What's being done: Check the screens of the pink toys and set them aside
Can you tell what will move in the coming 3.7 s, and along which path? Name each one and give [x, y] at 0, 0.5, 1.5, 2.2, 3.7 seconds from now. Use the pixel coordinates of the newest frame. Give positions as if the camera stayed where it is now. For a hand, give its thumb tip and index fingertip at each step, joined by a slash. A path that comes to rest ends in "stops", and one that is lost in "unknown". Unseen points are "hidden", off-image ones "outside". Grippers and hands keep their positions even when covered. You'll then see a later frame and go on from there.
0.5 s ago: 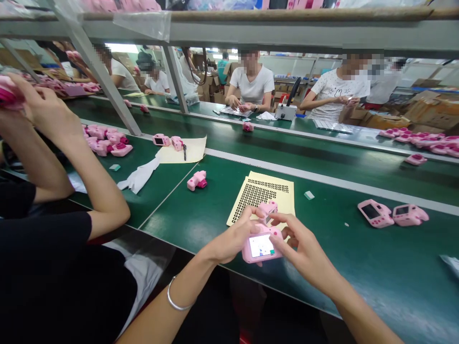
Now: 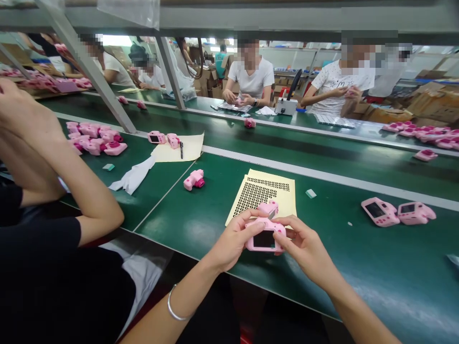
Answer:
pink toy camera: [265, 236] [293, 220] [362, 209] stops
pink toy camera: [268, 209] [268, 209] [251, 218] [258, 230] [266, 235]
left hand: [266, 224]/[267, 217] [271, 223]/[265, 206] [247, 204]/[255, 205] [251, 203]/[269, 214] [269, 233]/[276, 221]
right hand: [274, 235]/[270, 225] [305, 221]/[304, 216] [273, 197]/[272, 200] [265, 217]/[266, 222] [276, 234]/[268, 217]

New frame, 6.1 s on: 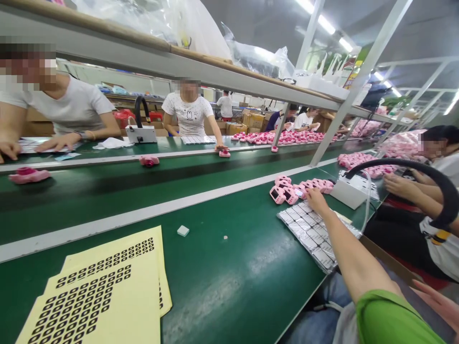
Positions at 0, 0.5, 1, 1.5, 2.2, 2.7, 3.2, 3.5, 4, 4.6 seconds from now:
pink toy camera: hidden [280, 191] [221, 239] [221, 241] [216, 264] stops
right hand: [304, 194]/[305, 191] [285, 196]/[287, 192] [236, 233]/[238, 229] [237, 234]/[241, 228] [231, 241]/[234, 225] outside outside outside outside outside

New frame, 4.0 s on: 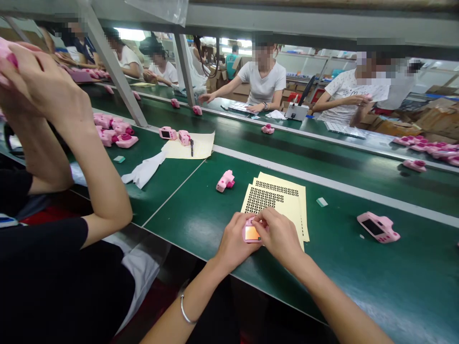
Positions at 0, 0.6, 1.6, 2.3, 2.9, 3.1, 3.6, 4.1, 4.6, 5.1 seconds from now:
pink toy camera: [252, 231] [257, 231] [369, 228] stops
pink toy camera: [226, 181] [226, 181] hidden [262, 218] [283, 220] [286, 220] [293, 221] [293, 223] [290, 230] [283, 246]
pink toy camera: hidden hidden [208, 166] [208, 166] [208, 168] [216, 177] [232, 198] [273, 225] [272, 225] [256, 213]
left hand: [258, 240]/[257, 217] [257, 229]/[258, 217] unknown
right hand: [257, 221]/[257, 225] [267, 230]/[265, 223] [370, 236]/[384, 236] [273, 212]/[268, 210] [294, 212]/[291, 207] [295, 212]/[293, 207] [302, 213]/[299, 208] [300, 215]/[297, 210] [297, 223]/[293, 216] [287, 218]/[284, 218]

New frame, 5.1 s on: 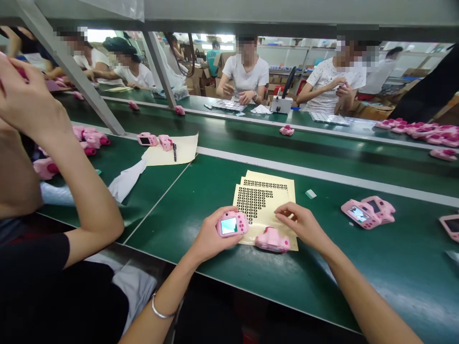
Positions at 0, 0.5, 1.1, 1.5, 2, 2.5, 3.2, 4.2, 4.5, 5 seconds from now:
pink toy camera: [273, 241] [273, 241] [273, 241] [273, 241] [273, 241] [273, 241] [273, 241] [263, 239] [256, 233] [256, 236]
pink toy camera: [232, 225] [237, 214] [238, 218] [239, 221] [240, 222] [235, 219] [249, 221] [345, 210] stops
left hand: [242, 237]/[238, 212] [247, 225]/[237, 204] [251, 227]/[243, 203] [252, 230]/[245, 206] [252, 232]/[246, 207] [250, 228]/[243, 205] [252, 214]/[253, 203] [269, 256]/[266, 223] [264, 249]/[258, 220] [266, 250]/[262, 222]
right hand: [276, 217]/[273, 218] [258, 214]/[258, 217] [244, 204]/[244, 208] [245, 206]/[248, 212] [246, 207]/[249, 212] [246, 215]/[242, 213] [257, 223]/[254, 215] [270, 210]/[269, 212] [271, 209]/[270, 211] [262, 223]/[261, 227]

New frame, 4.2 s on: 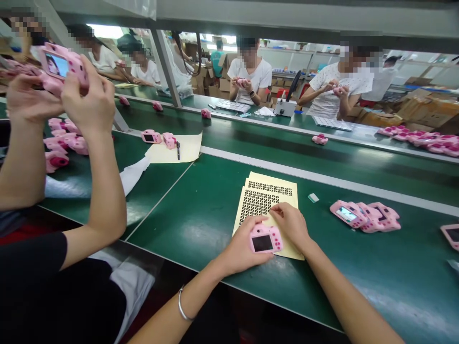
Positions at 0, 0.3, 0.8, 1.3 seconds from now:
right hand: [272, 211]/[271, 213] [273, 210]/[273, 212] [266, 224]/[264, 227] [265, 226]/[265, 229]

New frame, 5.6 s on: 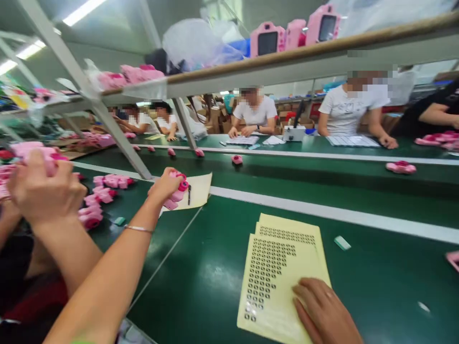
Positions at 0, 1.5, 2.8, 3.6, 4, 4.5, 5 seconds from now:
pink toy camera: [177, 184] [269, 252] [288, 248] [289, 247] [293, 250] [295, 258] [303, 262]
small teal and white cleaning block: [342, 243] [346, 263] [321, 254] [327, 256] [325, 258] [317, 264] [319, 255]
left hand: [197, 184]/[191, 179] [269, 251]/[269, 235] [276, 226]/[303, 243] [304, 278]/[290, 223] [294, 264]/[298, 245] [299, 269]/[303, 259] [303, 273]/[313, 266]
right hand: [302, 305]/[295, 293] [342, 265]/[339, 251] [323, 259]/[325, 248] [331, 264]/[333, 256] [328, 266]/[330, 259] [321, 274]/[321, 264] [319, 257]/[321, 251]

